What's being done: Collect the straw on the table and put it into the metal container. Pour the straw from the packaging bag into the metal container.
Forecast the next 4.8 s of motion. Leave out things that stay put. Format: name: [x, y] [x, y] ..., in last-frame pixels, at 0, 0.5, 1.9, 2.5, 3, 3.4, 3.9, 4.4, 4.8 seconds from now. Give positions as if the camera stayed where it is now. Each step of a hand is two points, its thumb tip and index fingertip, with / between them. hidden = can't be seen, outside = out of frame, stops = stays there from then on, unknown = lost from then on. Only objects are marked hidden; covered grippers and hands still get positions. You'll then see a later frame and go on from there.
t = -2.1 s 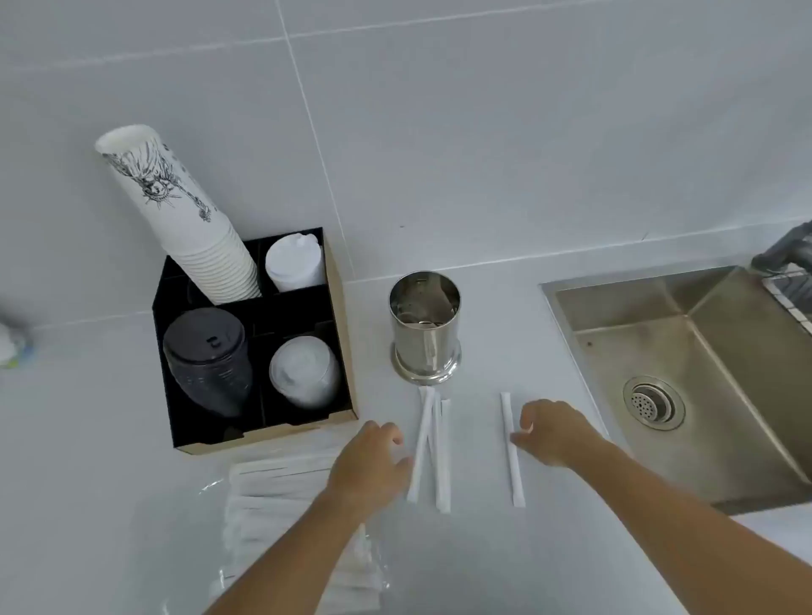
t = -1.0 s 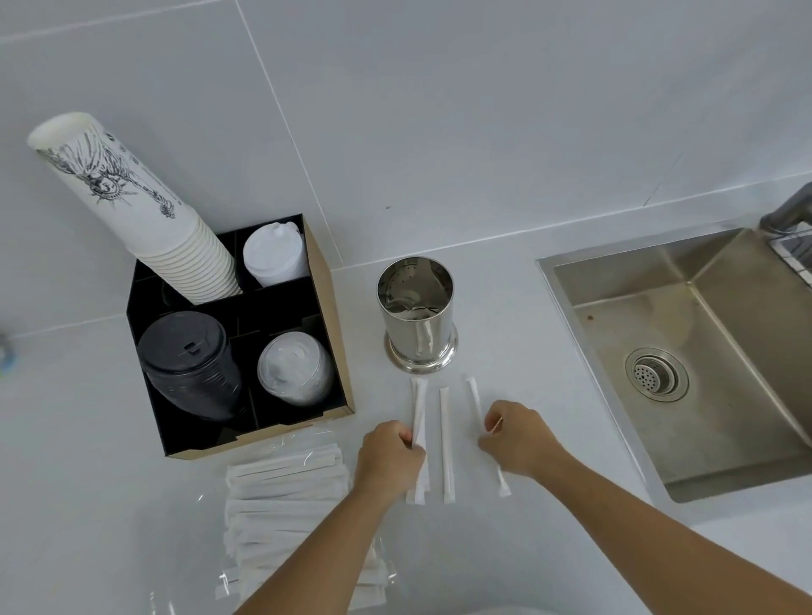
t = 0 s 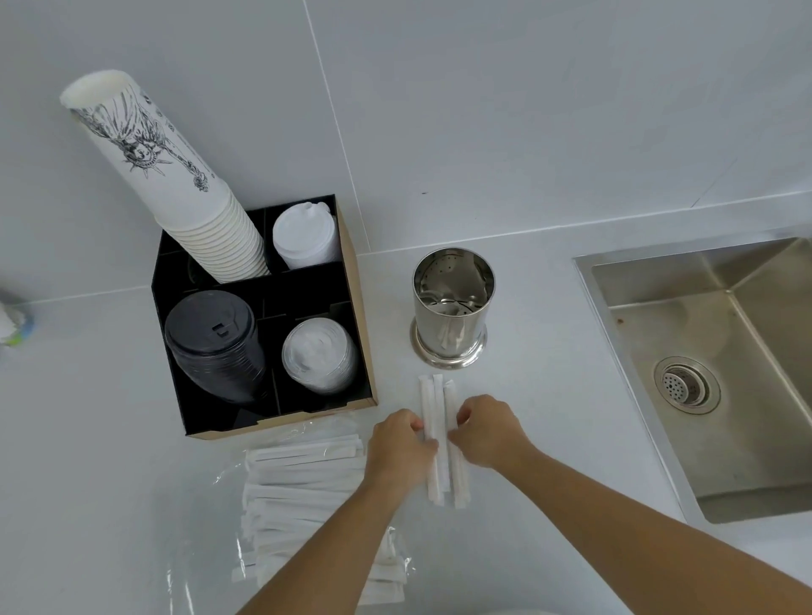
small bunch of paper-wrapped straws: [441, 441] [445, 444] [440, 269] [419, 289] [433, 297] stops
large bundle of paper-wrapped straws: [304, 507] [304, 507] [304, 507] [304, 507] [304, 507] [304, 507] [304, 507] [298, 538] [287, 550]
clear plastic packaging bag: [273, 522] [273, 522] [273, 522] [273, 522] [273, 522] [273, 522] [273, 522] outside [182, 614]
left hand: [436, 439]/[425, 427] [432, 432]/[445, 436] [445, 231]/[431, 237] [418, 287]/[428, 289] [410, 293]/[417, 280] [280, 421]/[299, 417] [138, 565]/[148, 561] [163, 579]/[167, 567] [165, 584]/[171, 599]
right hand: [457, 434]/[458, 432] [444, 450]/[440, 443] [445, 290]/[473, 298] [436, 296]/[442, 305] [488, 278]/[476, 286] [502, 347]/[483, 358] [423, 459]/[422, 460] [366, 501]/[372, 503] [380, 503]/[379, 517]

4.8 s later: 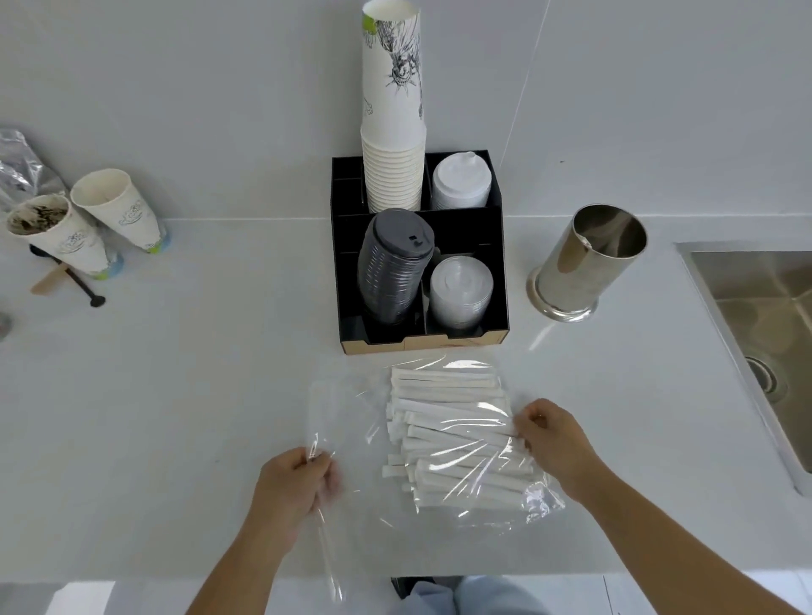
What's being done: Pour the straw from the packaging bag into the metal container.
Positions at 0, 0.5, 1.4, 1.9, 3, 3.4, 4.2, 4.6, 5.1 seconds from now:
large bundle of paper-wrapped straws: [459, 437] [564, 447] [713, 428] stops
clear plastic packaging bag: [425, 450] [555, 460] [689, 431] [689, 431] [697, 424] [694, 425] [692, 430] [690, 432] [690, 439]
left hand: [324, 465]/[330, 478] [429, 446]/[436, 456] [549, 405]/[539, 364] [543, 387]/[538, 353] [529, 352]/[535, 361] [555, 357]/[541, 355] [523, 384]/[535, 387] [552, 385]/[539, 393] [529, 393]/[535, 395]
right hand: [519, 421]/[520, 431] [632, 434]/[634, 443] [667, 429]/[661, 401] [561, 479]/[546, 444] [559, 477]/[548, 434] [558, 478]/[547, 434] [563, 468]/[553, 432] [577, 451]/[563, 431] [588, 455]/[571, 430]

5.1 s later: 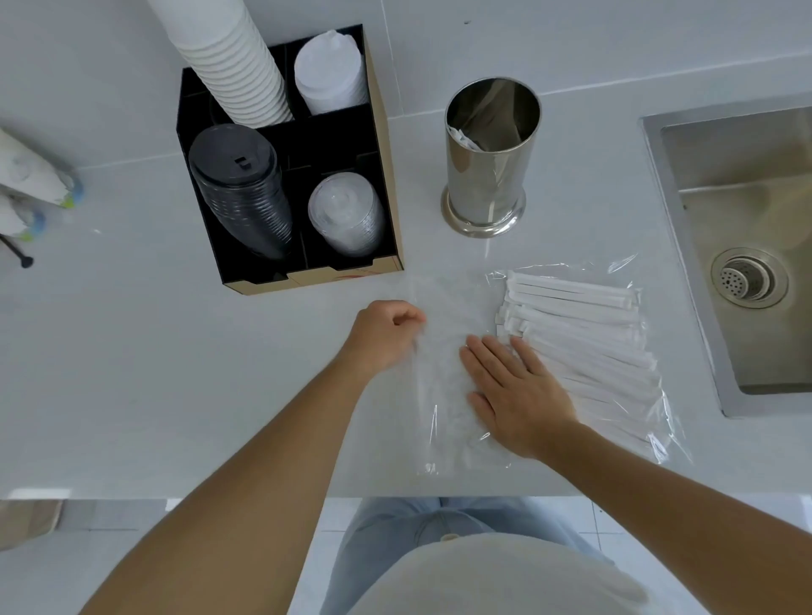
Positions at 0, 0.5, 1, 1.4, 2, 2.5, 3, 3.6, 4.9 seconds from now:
large bundle of paper-wrapped straws: [584, 355] [584, 355] [584, 355] [584, 355] [584, 355] [586, 348] [577, 337] [509, 350] [525, 423]
clear plastic packaging bag: [539, 368] [525, 369] [508, 370] [506, 372] [529, 370] [533, 356] [514, 341] [460, 341] [437, 340]
left hand: [418, 321]/[425, 322] [387, 343]/[398, 342] [378, 370]/[384, 367] [387, 372]/[386, 357] [465, 277]/[467, 261] [473, 272]/[474, 279] [472, 256]/[476, 265] [449, 235]/[452, 243] [496, 371]/[498, 368]
right hand: [475, 382]/[477, 355] [473, 383]/[476, 352] [475, 391]/[473, 353] [485, 381]/[476, 350] [588, 274]/[574, 249] [562, 263]/[562, 273] [559, 256]/[563, 267] [560, 247]/[562, 263] [544, 249]/[569, 258]

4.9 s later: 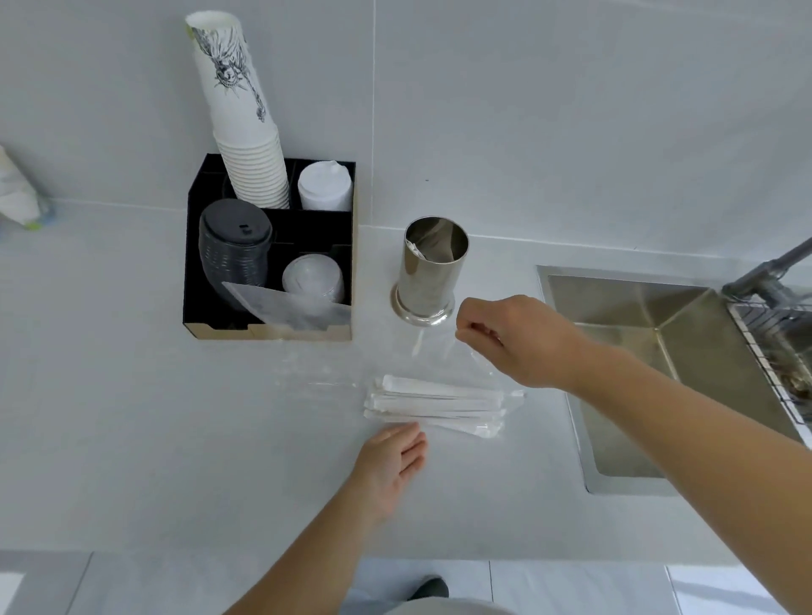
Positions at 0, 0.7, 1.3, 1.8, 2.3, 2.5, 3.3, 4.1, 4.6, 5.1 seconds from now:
large bundle of paper-wrapped straws: [438, 404] [437, 304] [461, 183] [491, 195] [560, 240] [593, 264] [619, 264] [585, 226] [524, 240] [504, 223]
clear plastic packaging bag: [387, 361] [402, 246] [462, 92] [492, 103] [549, 150] [577, 164] [593, 164] [551, 121] [534, 118] [497, 102]
left hand: [420, 430]/[422, 430] [411, 308]/[432, 292] [437, 192]/[452, 203] [456, 161]/[477, 157] [488, 197]/[513, 197] [514, 215]/[537, 217] [531, 227]/[568, 230] [499, 209]/[547, 205] [486, 216]/[524, 210] [476, 212]/[514, 218]
right hand: [462, 324]/[477, 333] [506, 164]/[515, 183] outside [608, 187]/[613, 172] [702, 179]/[682, 200] [725, 191]/[702, 216] [743, 157]/[717, 184] [673, 77]/[654, 109] [649, 73]/[630, 103] [597, 26]/[586, 61]

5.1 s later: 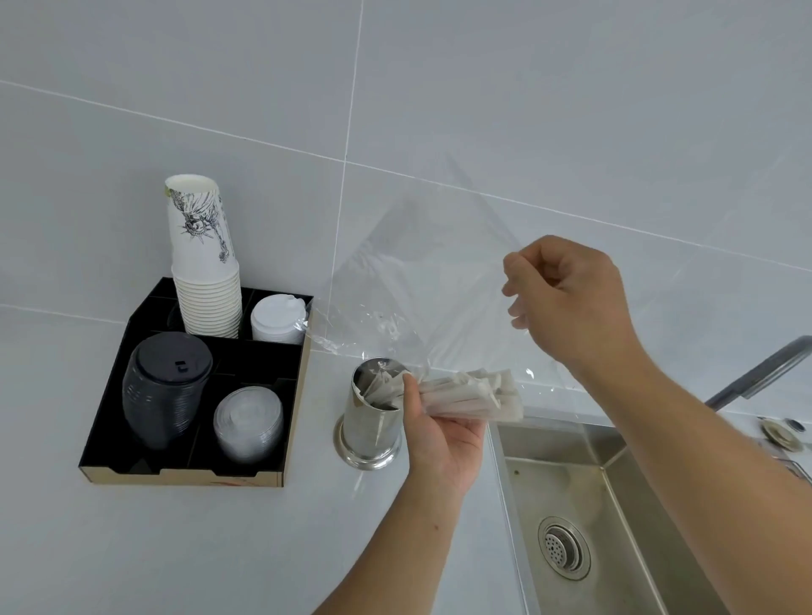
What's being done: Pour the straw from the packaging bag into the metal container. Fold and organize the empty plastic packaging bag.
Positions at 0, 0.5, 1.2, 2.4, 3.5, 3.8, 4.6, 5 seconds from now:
large bundle of paper-wrapped straws: [444, 393] [410, 376] [382, 378] stops
clear plastic packaging bag: [438, 292] [410, 290] [413, 281] [597, 295] [358, 493] [272, 555] outside outside
left hand: [420, 372]/[453, 389] [384, 356]/[418, 355] [384, 366]/[420, 370] [427, 407]/[438, 406] [193, 547]/[196, 549] outside outside outside/[10, 593]
right hand: [514, 257]/[508, 280] [450, 226]/[455, 246] [456, 200]/[458, 221] [752, 189]/[729, 227] [535, 444]/[520, 459] [435, 496]/[424, 513] [307, 606]/outside [294, 590]/[283, 611]

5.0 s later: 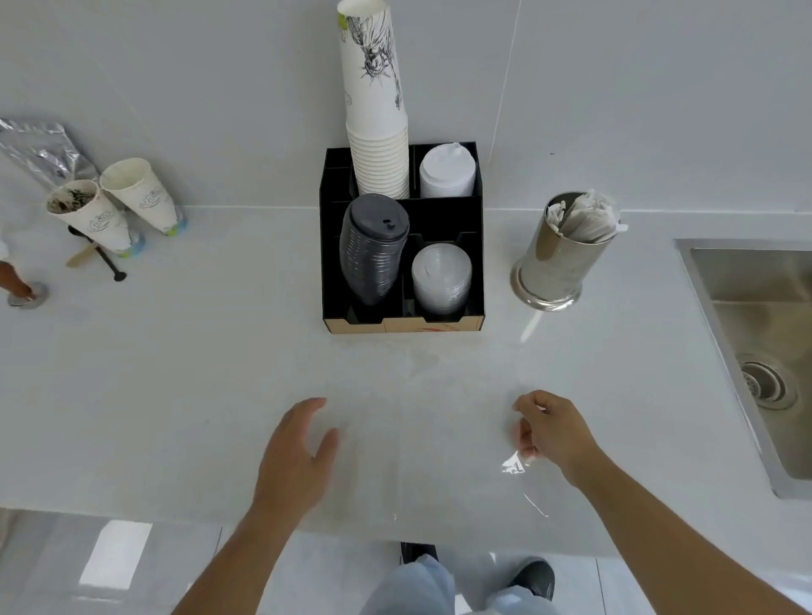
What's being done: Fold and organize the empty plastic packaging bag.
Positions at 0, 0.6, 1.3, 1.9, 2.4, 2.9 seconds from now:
clear plastic packaging bag: [431, 450] [462, 456] [467, 456] [464, 461] [451, 451] [450, 460]
left hand: [333, 430]/[324, 400] [480, 400]/[483, 364] [478, 400]/[481, 361] [470, 411]/[476, 372] [390, 429]/[380, 379] [377, 426]/[372, 382]
right hand: [523, 405]/[516, 420] [520, 475]/[521, 443] [537, 490]/[537, 488] [532, 467]/[535, 468] [533, 457]/[533, 457] [542, 458]/[538, 457]

